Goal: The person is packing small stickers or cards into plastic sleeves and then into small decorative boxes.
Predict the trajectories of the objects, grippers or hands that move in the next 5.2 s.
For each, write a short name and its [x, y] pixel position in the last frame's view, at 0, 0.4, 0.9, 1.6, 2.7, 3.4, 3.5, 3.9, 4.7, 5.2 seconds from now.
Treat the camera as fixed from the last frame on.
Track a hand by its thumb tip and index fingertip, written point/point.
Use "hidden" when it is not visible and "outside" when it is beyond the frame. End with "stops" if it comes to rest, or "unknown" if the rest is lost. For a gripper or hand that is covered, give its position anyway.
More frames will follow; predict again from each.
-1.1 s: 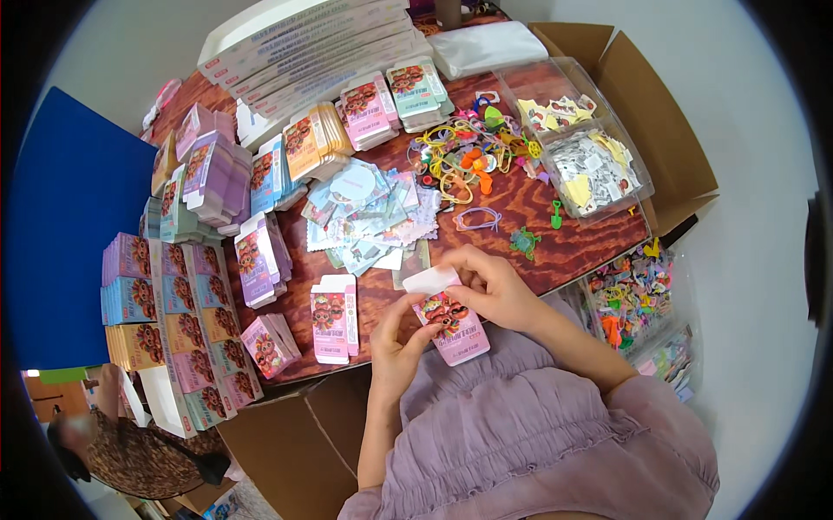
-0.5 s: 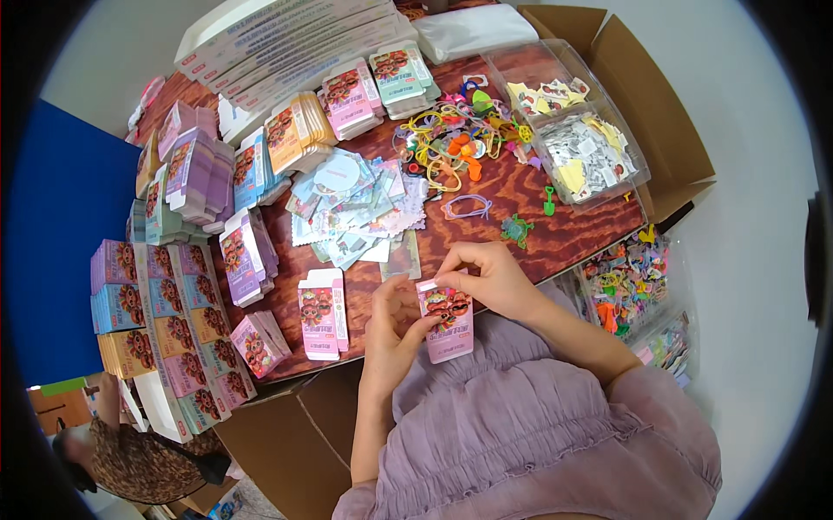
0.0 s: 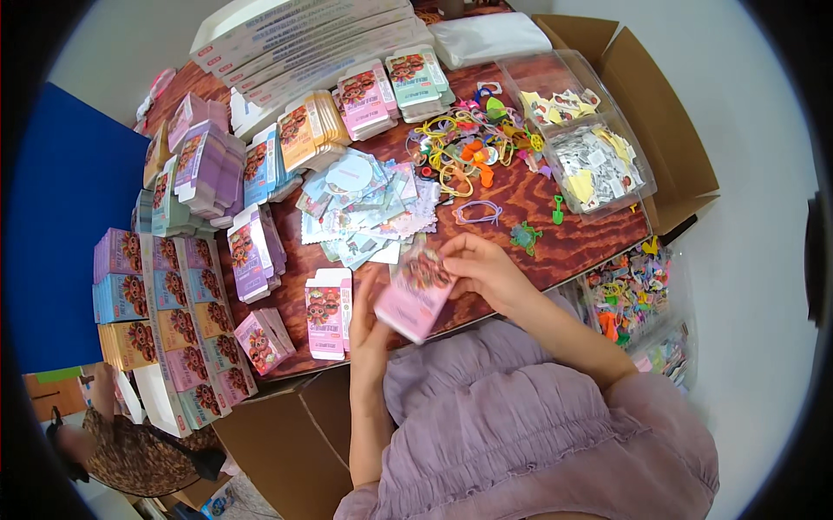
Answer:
pink decorative box: [415, 295] [383, 300] [376, 296] [429, 304] [413, 293] [446, 291] [452, 288] [450, 290] [451, 293] [442, 284]
round pale blue card: [349, 175] [349, 175] [364, 198] [454, 293] hidden hidden hidden hidden hidden hidden
purple cord bracelet: [478, 212] [478, 212] [478, 212] [478, 212] [538, 230] [548, 228] [535, 246] hidden hidden hidden
left hand: [407, 311]/[377, 269] [412, 316]/[367, 279] [406, 316]/[365, 284] [436, 325]/[414, 278] [432, 325]/[398, 279] [455, 321]/[425, 276] [459, 316]/[429, 273] [463, 305]/[432, 268] [465, 311]/[440, 266] [456, 309]/[423, 269]
right hand: [444, 266]/[438, 261] [365, 220]/[374, 200] [383, 206]/[384, 196] [440, 269]/[451, 260] [519, 205]/[525, 202] [524, 212]/[525, 214] [512, 225]/[513, 227] [456, 264]/[463, 257] [474, 291]/[470, 279] [583, 170]/[580, 164]

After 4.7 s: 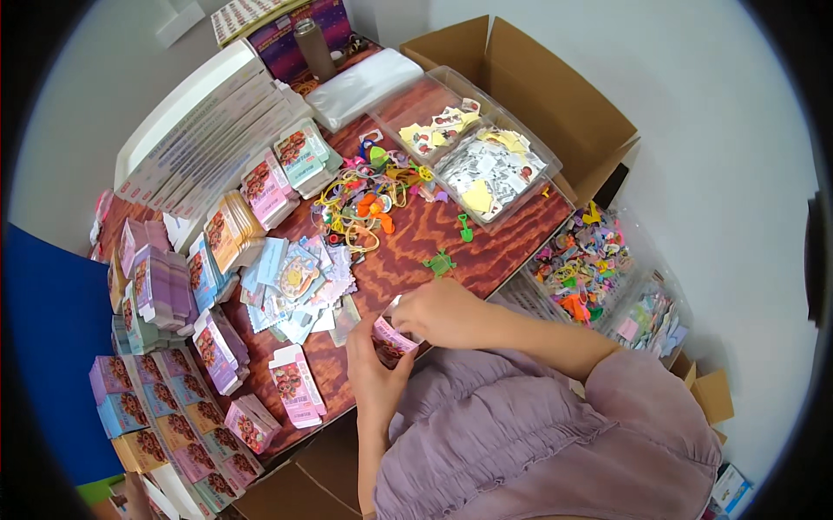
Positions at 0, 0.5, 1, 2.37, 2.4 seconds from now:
small white sticker: hidden hidden [509, 160] [498, 147] [491, 158]
left hand: [412, 350]/[373, 318] [402, 351]/[360, 325] stops
right hand: [406, 332]/[400, 322] [476, 181]/[472, 177] [508, 166]/[510, 162] [492, 140]/[496, 141] [482, 156]/[484, 153]

